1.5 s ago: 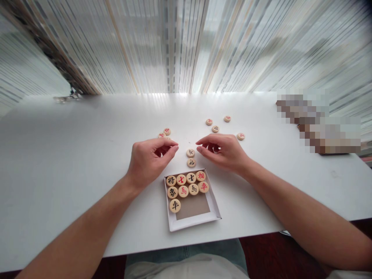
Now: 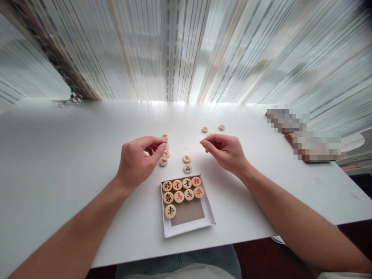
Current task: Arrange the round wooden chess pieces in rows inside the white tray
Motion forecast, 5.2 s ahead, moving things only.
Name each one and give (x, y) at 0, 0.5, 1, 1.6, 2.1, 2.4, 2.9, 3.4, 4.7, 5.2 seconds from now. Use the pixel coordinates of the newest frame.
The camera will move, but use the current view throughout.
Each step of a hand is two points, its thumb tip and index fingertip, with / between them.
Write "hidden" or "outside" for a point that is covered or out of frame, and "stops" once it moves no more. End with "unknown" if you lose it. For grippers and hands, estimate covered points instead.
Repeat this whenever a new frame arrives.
wooden chess piece with red cannon character: (164, 138) (164, 138) (164, 140) (182, 152) (189, 162) (190, 162) (190, 160) (192, 165) (194, 167) (192, 163)
left hand: (166, 144)/(167, 145) (157, 139)/(156, 137) (165, 141)/(165, 140) (186, 154)/(185, 147) (194, 166)/(194, 157) (194, 169)/(196, 160) (194, 168)/(195, 155) (193, 171)/(197, 161) (193, 172)/(200, 164) (192, 171)/(197, 158)
right hand: (200, 142)/(202, 148) (202, 140)/(205, 148) (199, 146)/(200, 153) (194, 156)/(192, 157) (189, 161)/(189, 165) (186, 169)/(191, 168) (191, 163)/(187, 156) (186, 180)/(191, 167) (187, 178)/(194, 169) (191, 166)/(193, 165)

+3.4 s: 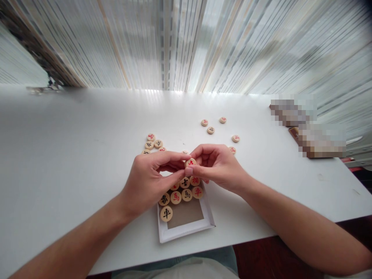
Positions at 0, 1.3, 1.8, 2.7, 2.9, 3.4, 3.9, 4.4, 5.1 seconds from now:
left hand: (192, 171)/(196, 160) (192, 172)/(200, 163) (190, 171)/(197, 156) (189, 175)/(202, 163) (190, 175)/(199, 161) (190, 167)/(197, 159) (186, 164)/(192, 159) (186, 165)/(192, 157) (187, 165)/(190, 153)
right hand: (184, 182)/(190, 165) (184, 181)/(193, 168) (190, 166)/(192, 165) (189, 176)/(196, 170) (190, 174)/(194, 170) (191, 186)/(195, 167) (188, 176)/(191, 162) (189, 170)/(189, 160) (192, 163)/(188, 156)

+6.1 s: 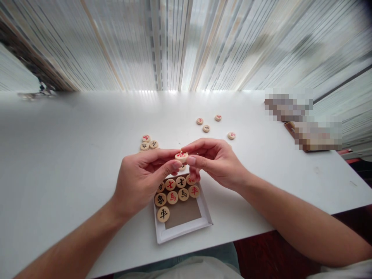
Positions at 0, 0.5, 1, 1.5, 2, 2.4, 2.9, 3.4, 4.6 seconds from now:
wooden chess piece with red cannon character: (181, 157) (183, 159) (183, 158) (184, 159) (185, 160) (186, 161) (190, 164) (184, 162) (185, 161)
left hand: (184, 163)/(184, 153) (184, 164)/(183, 154) (183, 165)/(185, 157) (183, 166)/(185, 159) (186, 168)/(186, 154) (186, 169)/(187, 155) (185, 172)/(194, 162) (187, 170)/(188, 155) (183, 169)/(187, 159)
right hand: (185, 162)/(182, 153) (184, 164)/(183, 156) (186, 162)/(185, 161) (184, 166)/(187, 167) (184, 171)/(183, 162) (184, 169)/(186, 163) (185, 182)/(190, 168) (184, 164)/(186, 167) (183, 172)/(184, 165)

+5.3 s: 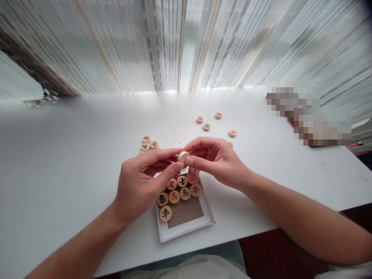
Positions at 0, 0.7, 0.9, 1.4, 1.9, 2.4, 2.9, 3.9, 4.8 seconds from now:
wooden chess piece with red cannon character: (184, 158) (185, 161) (182, 161) (179, 158) (176, 161) (181, 179) (183, 212) (180, 208) (177, 210)
left hand: (185, 165)/(184, 150) (191, 171)/(187, 159) (190, 169)/(186, 156) (184, 161)/(178, 147) (183, 167)/(175, 147) (165, 148)/(167, 142) (166, 149)/(169, 150) (166, 150)/(170, 151) (134, 129)/(136, 129)
right hand: (182, 167)/(183, 156) (190, 159)/(184, 164) (187, 166)/(177, 162) (184, 166)/(182, 167) (181, 168)/(176, 165) (183, 181)/(186, 178) (185, 216)/(186, 211) (182, 213)/(187, 211) (203, 134)/(202, 134)

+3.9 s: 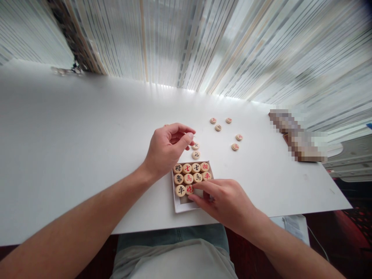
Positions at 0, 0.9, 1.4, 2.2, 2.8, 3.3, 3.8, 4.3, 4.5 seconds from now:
wooden chess piece with red cannon character: hidden (175, 140) (175, 139) (201, 149) (207, 152) (209, 153) stops
left hand: (194, 135)/(196, 136) (161, 114)/(162, 115) (180, 142)/(178, 142) (199, 151)/(206, 144) (206, 156)/(210, 148) (209, 157)/(214, 150) (211, 152)/(217, 152) (219, 154)/(216, 148) (216, 158)/(217, 147)
right hand: (192, 193)/(195, 194) (217, 131)/(215, 132) (212, 140)/(208, 142) (206, 147)/(202, 151) (209, 152)/(208, 151) (209, 155)/(210, 154) (211, 154)/(207, 155) (210, 161)/(207, 148) (210, 159)/(207, 151)

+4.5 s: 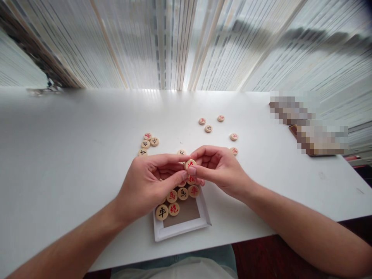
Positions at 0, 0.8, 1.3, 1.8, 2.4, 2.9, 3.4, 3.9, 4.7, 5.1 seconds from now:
left hand: (196, 174)/(197, 160) (192, 172)/(197, 160) (191, 177)/(201, 163) (191, 178)/(203, 166) (190, 177)/(203, 165) (193, 177)/(203, 164) (190, 169)/(191, 160) (186, 168)/(188, 159) (185, 166)/(186, 160) (188, 170)/(188, 157)
right hand: (185, 179)/(188, 164) (190, 167)/(191, 168) (187, 189)/(194, 171) (188, 183)/(196, 174) (187, 186)/(195, 172) (188, 179)/(194, 175) (184, 177)/(185, 165) (188, 170)/(188, 161) (189, 166)/(184, 155) (188, 173)/(185, 157)

